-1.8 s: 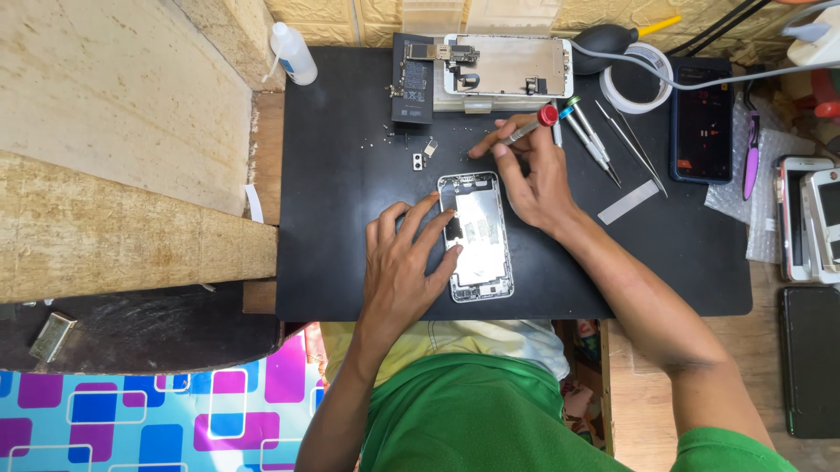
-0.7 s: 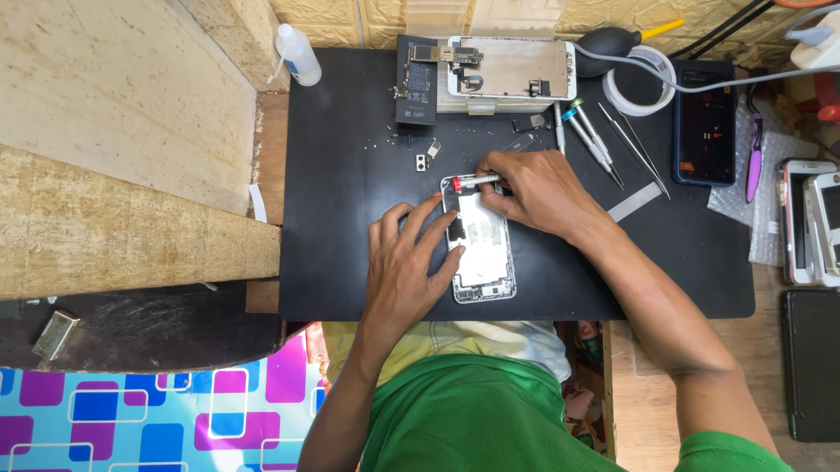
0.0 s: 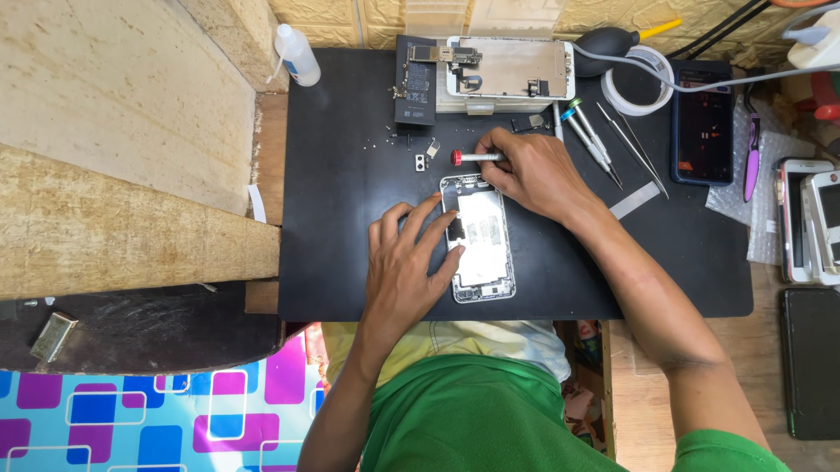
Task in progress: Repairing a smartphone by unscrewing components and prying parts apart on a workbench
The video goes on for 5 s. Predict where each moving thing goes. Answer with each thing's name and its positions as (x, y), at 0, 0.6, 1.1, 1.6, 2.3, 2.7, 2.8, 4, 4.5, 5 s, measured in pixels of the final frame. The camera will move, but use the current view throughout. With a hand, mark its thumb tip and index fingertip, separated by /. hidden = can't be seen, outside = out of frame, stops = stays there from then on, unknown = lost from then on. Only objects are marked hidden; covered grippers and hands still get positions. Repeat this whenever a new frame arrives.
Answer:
red-capped precision screwdriver: (484, 157) (490, 157) (606, 119) (653, 130) (654, 139) (649, 132) (646, 129) (612, 137) (618, 150) (618, 150)
black charging port flex cable: (455, 201) (455, 201) (455, 201) (455, 201) (455, 201) (455, 201) (455, 201) (455, 201) (455, 201) (471, 193)
left hand: (460, 247)/(454, 216) (460, 247)/(455, 216) (467, 304)/(470, 265) (648, 247)/(634, 197) (389, 186)/(396, 176) (495, 365)/(502, 328) (487, 377)/(497, 338) (455, 229)/(457, 215) (450, 228)/(457, 218) (455, 215)/(460, 207)
right hand: (484, 165)/(486, 156) (490, 163)/(483, 151) (578, 125)/(583, 119) (629, 138)/(628, 142) (630, 146)/(634, 150) (655, 141)/(638, 142) (649, 140)/(639, 142) (616, 146)/(623, 143) (509, 202)/(508, 188) (500, 207)/(503, 191)

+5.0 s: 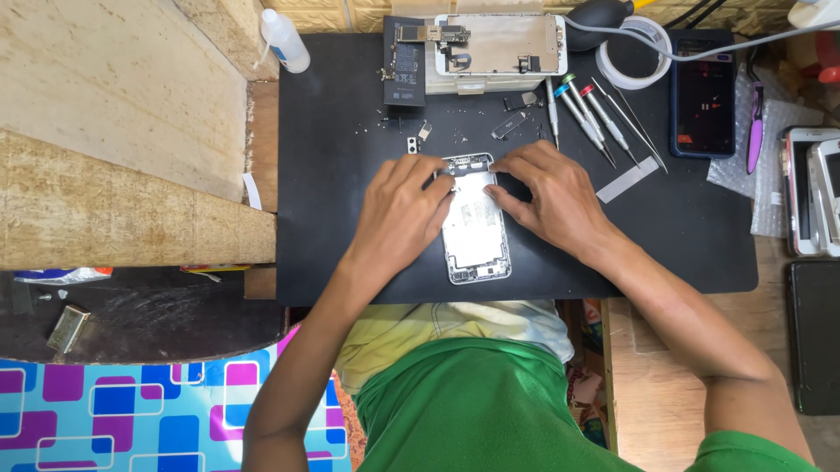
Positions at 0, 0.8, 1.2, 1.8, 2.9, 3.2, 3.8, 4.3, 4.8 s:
black charging port flex cable: (458, 172) (463, 165) (457, 160) (460, 153) (457, 156) stops
left hand: (446, 195)/(450, 188) (445, 166)/(444, 172) (446, 168)/(445, 173) (446, 165)/(446, 175) (446, 163)/(444, 174) (446, 164)/(445, 175) (442, 169)/(443, 173) (442, 170)/(441, 171) (444, 175)/(436, 180)
right hand: (490, 186)/(492, 169) (490, 179)/(495, 169) (468, 167)/(474, 165) (462, 169)/(472, 159) (473, 165)/(475, 160) (472, 165)/(474, 161) (476, 164)/(480, 157) (480, 164)/(484, 159) (482, 165)/(488, 167)

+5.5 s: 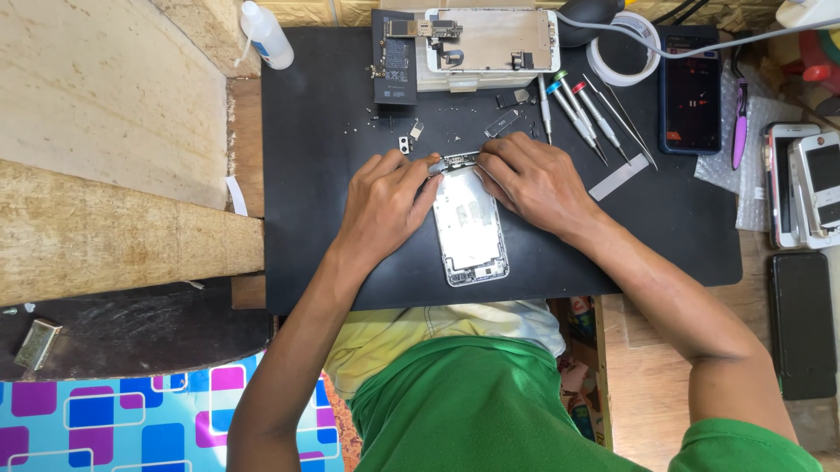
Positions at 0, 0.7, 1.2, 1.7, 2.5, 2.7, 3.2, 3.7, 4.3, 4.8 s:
left hand: (436, 175)/(430, 177) (436, 175)/(430, 177) (437, 175)/(435, 183) (435, 180)/(446, 188) (442, 175)/(444, 184) (442, 174)/(443, 179) (442, 167)/(438, 165) stops
right hand: (482, 164)/(483, 165) (481, 162)/(479, 163) (478, 164)/(478, 163) (475, 164)/(476, 167) (475, 164)/(478, 167) (472, 165)/(476, 159) (476, 157)/(474, 155) (472, 158)/(471, 153) (469, 154)/(468, 157) (469, 151)/(467, 153)

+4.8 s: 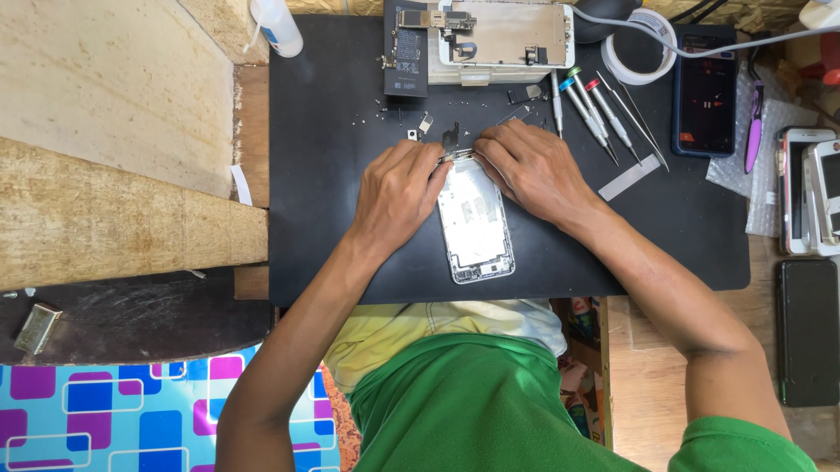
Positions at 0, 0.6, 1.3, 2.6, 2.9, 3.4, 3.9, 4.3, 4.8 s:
black charging port flex cable: (455, 149) (456, 150) (464, 157) (474, 158) (473, 162) (535, 12) (524, 15) stops
left hand: (445, 162)/(442, 157) (445, 162)/(444, 155) (446, 167)/(444, 165) (447, 163)/(456, 165) (451, 166)/(456, 168) (457, 167)/(457, 147) (446, 161)/(451, 152) (443, 159)/(447, 141) (457, 207)/(433, 160)
right hand: (480, 147)/(477, 149) (479, 150)/(478, 150) (484, 160)/(483, 149) (500, 165)/(498, 156) (505, 169)/(503, 171) (572, 35)/(577, 49) (542, 38)/(539, 31) (546, 149)/(539, 140) (540, 214)/(533, 205)

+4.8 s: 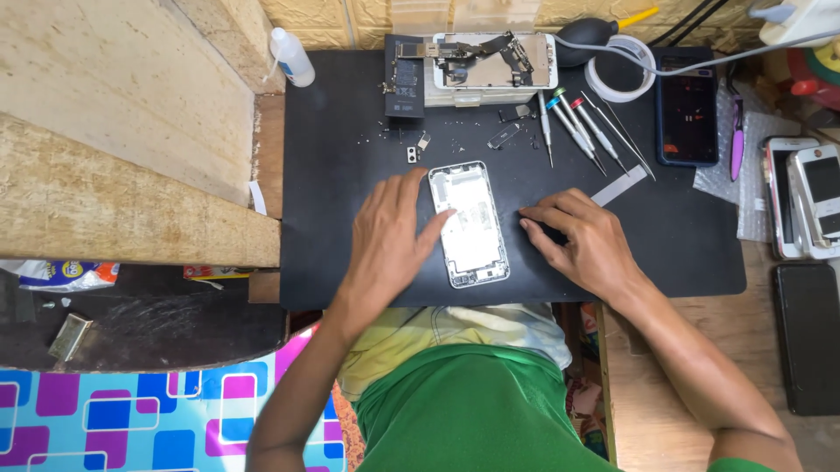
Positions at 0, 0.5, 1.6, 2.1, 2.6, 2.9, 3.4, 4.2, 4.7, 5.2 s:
red-capped precision screwdriver: (600, 135) (600, 135) (600, 135) (600, 135) (600, 135) (594, 124) (651, 98) (486, 176) stops
silver phone back housing: (469, 224) (470, 222) (460, 218) (457, 217) (462, 233) (465, 234) (459, 228) (436, 219) (438, 225) (443, 229)
left hand: (447, 214)/(425, 171) (527, 279)/(449, 189) (433, 271)/(438, 191) (435, 264)/(419, 201) (425, 271)/(430, 211) (428, 276)/(430, 211) (435, 279)/(425, 209) (450, 281)/(402, 210) (422, 224)/(407, 193) (416, 219)/(419, 209)
right hand: (526, 219)/(519, 211) (543, 208)/(545, 204) (606, 135)/(609, 125) (613, 132)/(616, 124) (605, 128)/(606, 122) (598, 129)/(597, 122) (661, 102)/(665, 92) (488, 178)/(480, 168) (480, 186)/(471, 181) (474, 186)/(467, 181)

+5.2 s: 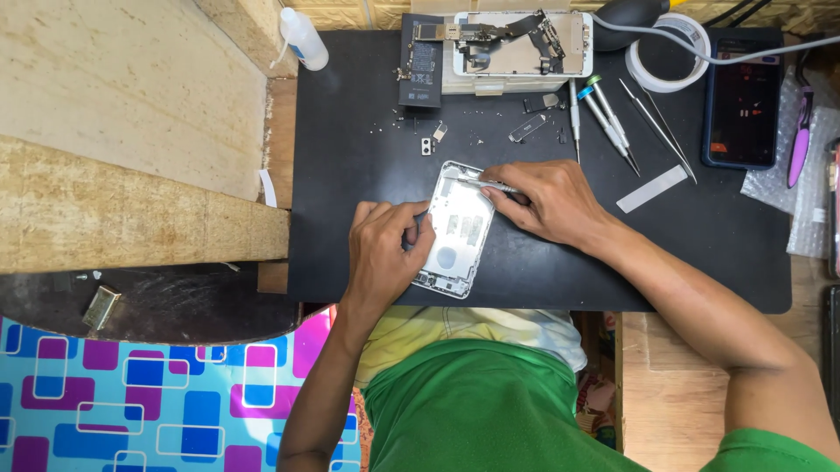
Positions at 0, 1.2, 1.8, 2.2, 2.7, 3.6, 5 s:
left hand: (426, 218)/(429, 208) (428, 214)/(437, 197) (428, 213)/(437, 200) (426, 213)/(437, 200) (428, 213)/(437, 198) (430, 214)/(436, 197) (407, 174)/(413, 171)

